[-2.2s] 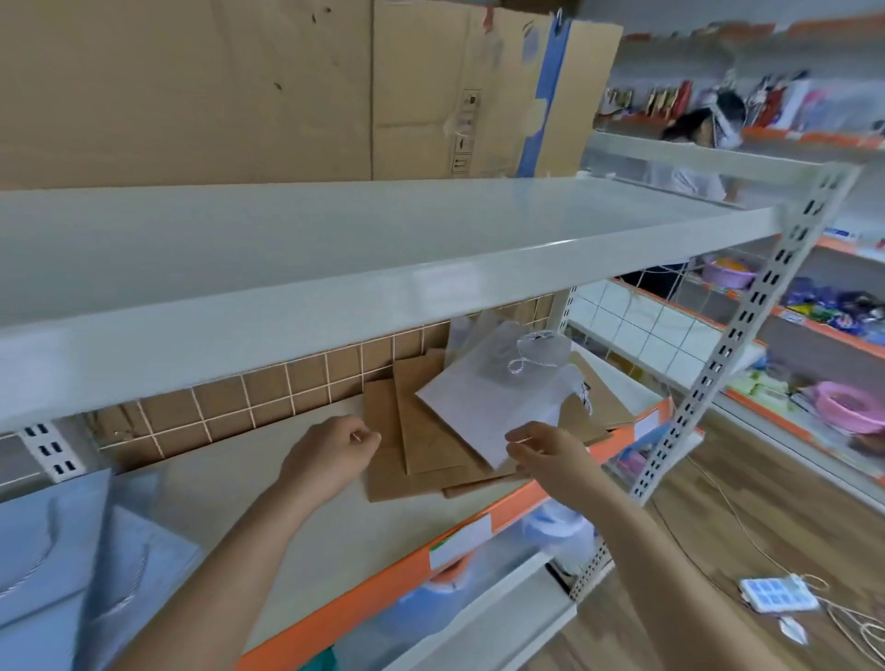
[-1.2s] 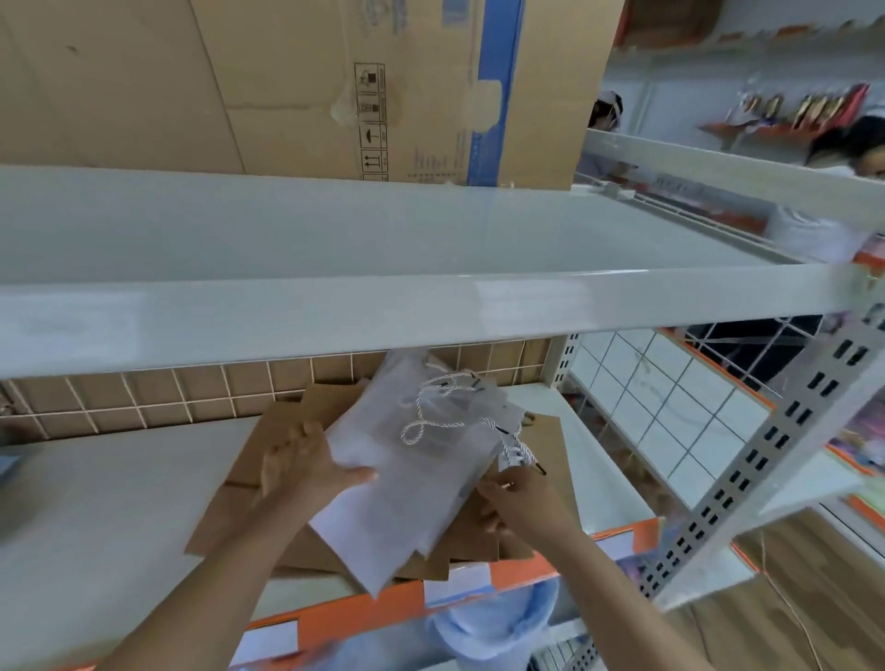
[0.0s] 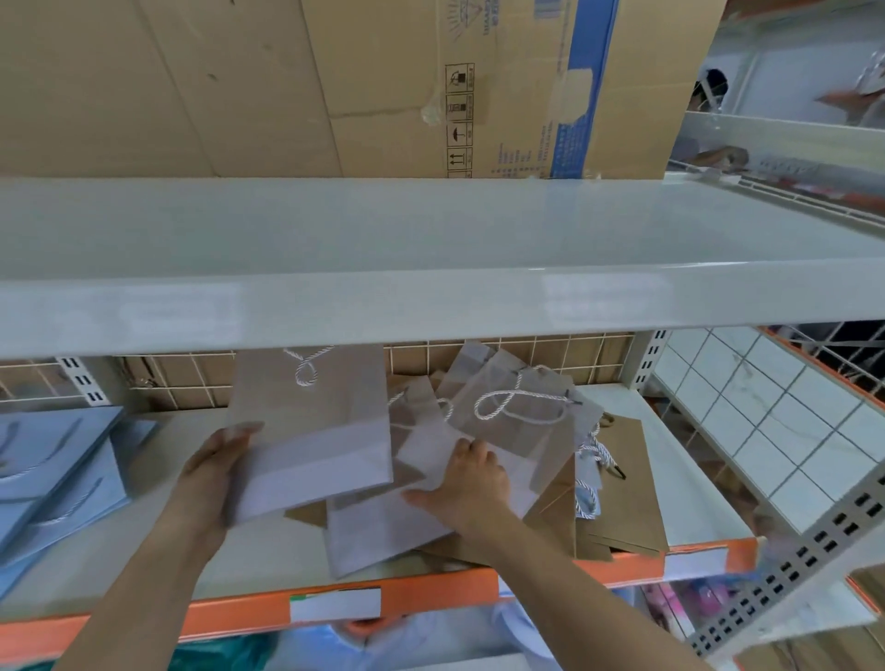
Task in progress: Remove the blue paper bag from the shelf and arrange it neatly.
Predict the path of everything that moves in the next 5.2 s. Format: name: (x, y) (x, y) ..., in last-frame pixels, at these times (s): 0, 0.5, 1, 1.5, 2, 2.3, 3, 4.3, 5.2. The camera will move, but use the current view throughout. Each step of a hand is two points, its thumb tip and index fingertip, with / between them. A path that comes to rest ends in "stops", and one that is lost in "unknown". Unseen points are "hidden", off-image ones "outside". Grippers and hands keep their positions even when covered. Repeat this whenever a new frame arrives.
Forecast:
translucent white gift bag: (310, 426) (225, 480) (0, 570) outside outside outside outside outside outside
translucent white gift bag: (394, 498) (391, 455) (278, 457) outside outside outside outside hidden hidden
left hand: (245, 432)/(260, 424) (144, 505)/(166, 495) outside outside outside outside outside outside outside
right hand: (406, 488)/(460, 449) (439, 446)/(435, 432) (327, 462)/(321, 437) (56, 551)/(64, 514) outside outside outside outside (138, 577)/(142, 567)

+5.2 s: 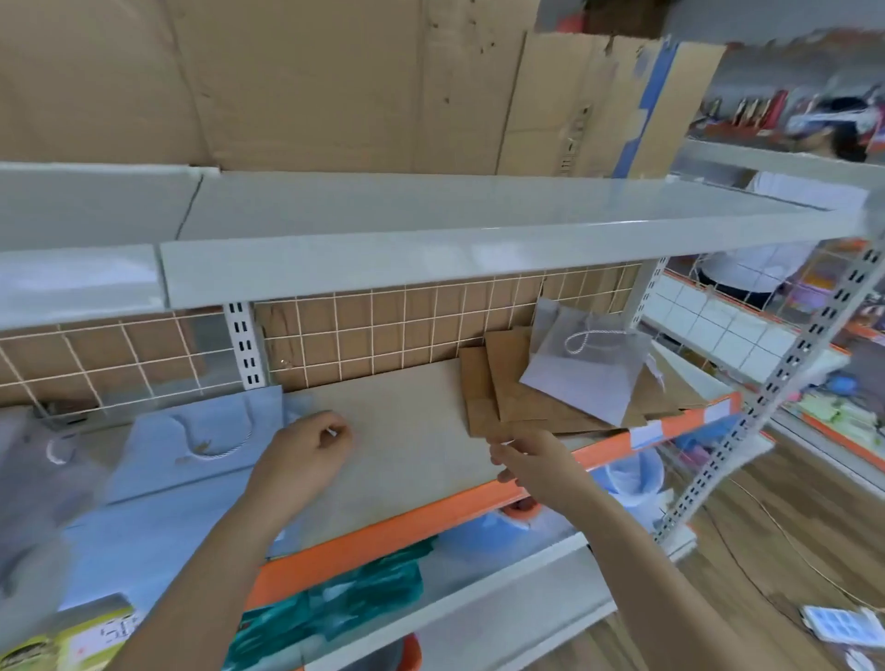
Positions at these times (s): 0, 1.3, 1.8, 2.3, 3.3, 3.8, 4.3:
translucent white gift bag: (586, 364) (591, 372) (613, 369) (615, 360) (576, 350) (450, 411) (304, 484)
translucent white gift bag: (545, 321) (545, 321) (555, 351) (556, 357) (455, 382) (263, 515) outside
left hand: (345, 434)/(352, 446) (561, 374)/(543, 375) (561, 358)/(532, 364) (558, 356)/(544, 353) (440, 395)/(452, 380) (203, 539)/(162, 503) outside
right hand: (495, 448)/(485, 446) (636, 372)/(645, 388) (661, 352)/(659, 356) (673, 332)/(662, 328) (636, 330)/(634, 331) (515, 399)/(511, 403) (365, 455)/(358, 452)

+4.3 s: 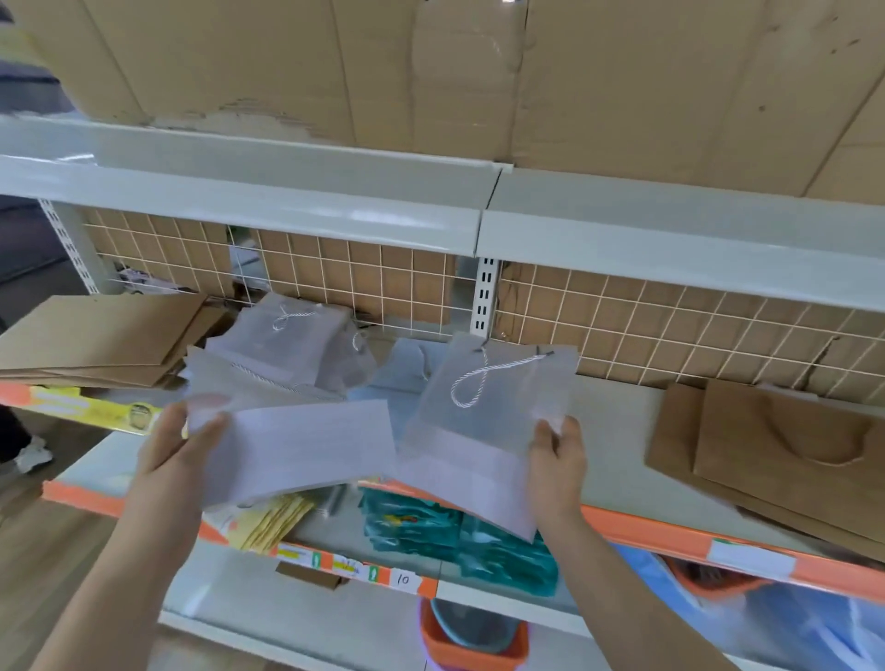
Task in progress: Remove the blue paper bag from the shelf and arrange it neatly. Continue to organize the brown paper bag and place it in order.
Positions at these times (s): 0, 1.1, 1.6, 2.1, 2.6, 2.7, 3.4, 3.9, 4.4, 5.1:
translucent white gift bag: (487, 429) (271, 359) hidden hidden hidden hidden hidden hidden hidden hidden
translucent white gift bag: (283, 429) (140, 306) (267, 347) (301, 368) (313, 361) (311, 362) (277, 348) stops
brown paper bag: (799, 457) (799, 457) (799, 457) (799, 457) (799, 457) (799, 457) (799, 457) (799, 457) (799, 457) (774, 473)
left hand: (228, 417)/(233, 403) (60, 268)/(65, 247) (201, 313)/(217, 299) (253, 349)/(251, 335) (273, 355)/(265, 321) (274, 351)/(263, 318) (309, 356)/(308, 362) (494, 413)/(489, 424) (637, 423)/(627, 426) (755, 451)/(699, 424)
right hand: (545, 425)/(539, 421) (300, 365)/(321, 354) (325, 376)/(315, 370) (317, 372)/(325, 368) (324, 376)/(344, 365) (329, 380)/(344, 371) (419, 402)/(414, 403) (607, 486)/(609, 482) (788, 510)/(779, 511) outside

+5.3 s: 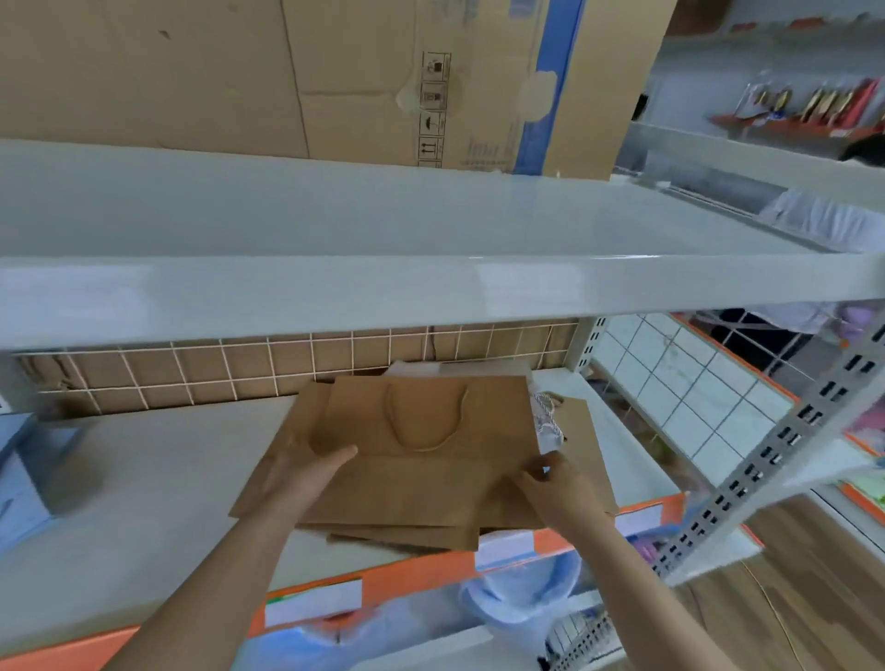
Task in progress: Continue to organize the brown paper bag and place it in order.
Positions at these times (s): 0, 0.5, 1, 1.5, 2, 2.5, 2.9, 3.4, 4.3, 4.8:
brown paper bag: (422, 450) (394, 438) (208, 457) (166, 494) (117, 521) outside outside outside outside outside
brown paper bag: (283, 450) (283, 450) (392, 476) (402, 454) (388, 413) (134, 485) outside outside outside hidden
left hand: (357, 439)/(311, 428) (304, 451)/(303, 426) (81, 515)/(64, 483) outside outside outside outside outside outside outside
right hand: (520, 469)/(531, 469) (521, 433)/(527, 450) (430, 462)/(484, 429) (458, 437)/(460, 410) (433, 424)/(446, 388) (181, 516)/(204, 480) outside outside outside outside

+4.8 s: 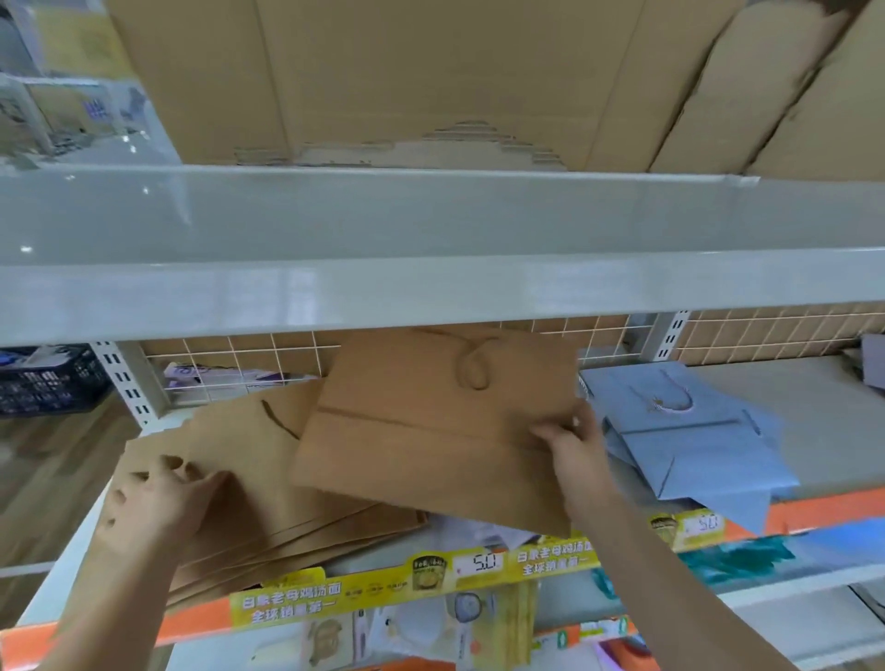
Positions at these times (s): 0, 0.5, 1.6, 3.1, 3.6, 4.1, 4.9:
brown paper bag: (242, 470) (177, 482) hidden hidden hidden hidden hidden
brown paper bag: (442, 422) (303, 458) (265, 464) stops
translucent white gift bag: outside outside outside outside outside (863, 404) (848, 391)
left hand: (221, 467)/(176, 466) (191, 482)/(159, 471) (509, 437)/(513, 439) outside outside outside outside
right hand: (534, 427)/(546, 401) (360, 461)/(398, 410) (641, 445)/(638, 443) outside outside outside outside

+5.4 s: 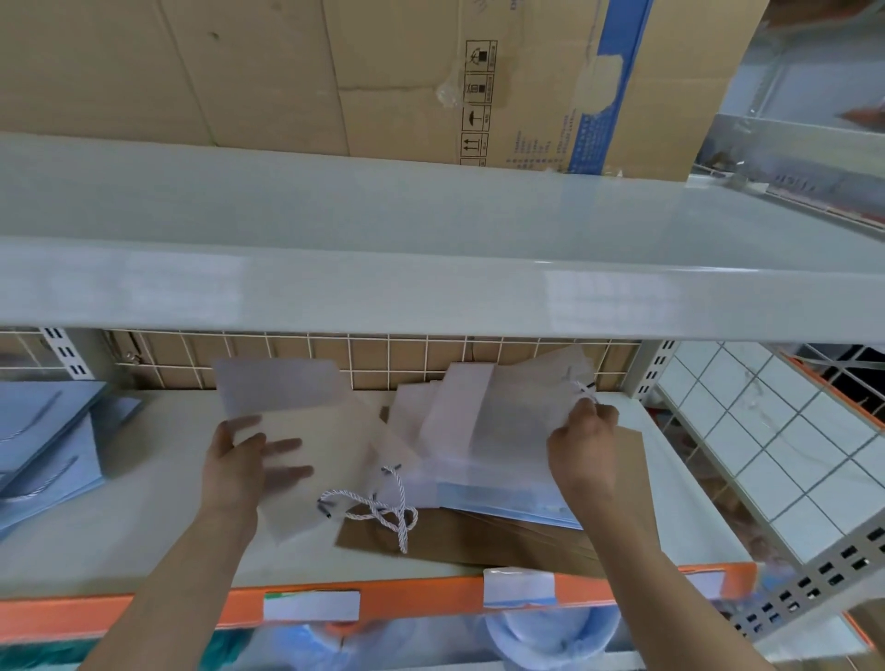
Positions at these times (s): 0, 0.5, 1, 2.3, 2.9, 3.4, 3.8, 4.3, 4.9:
translucent white gift bag: (318, 445) (291, 457) (66, 490) outside outside outside outside outside outside
translucent white gift bag: (505, 422) (469, 429) (328, 398) outside outside outside stops
left hand: (258, 446)/(260, 425) (231, 454)/(239, 434) outside outside outside outside outside outside outside
right hand: (579, 435)/(579, 419) (542, 431)/(542, 385) (393, 421)/(402, 385) outside outside outside outside outside outside

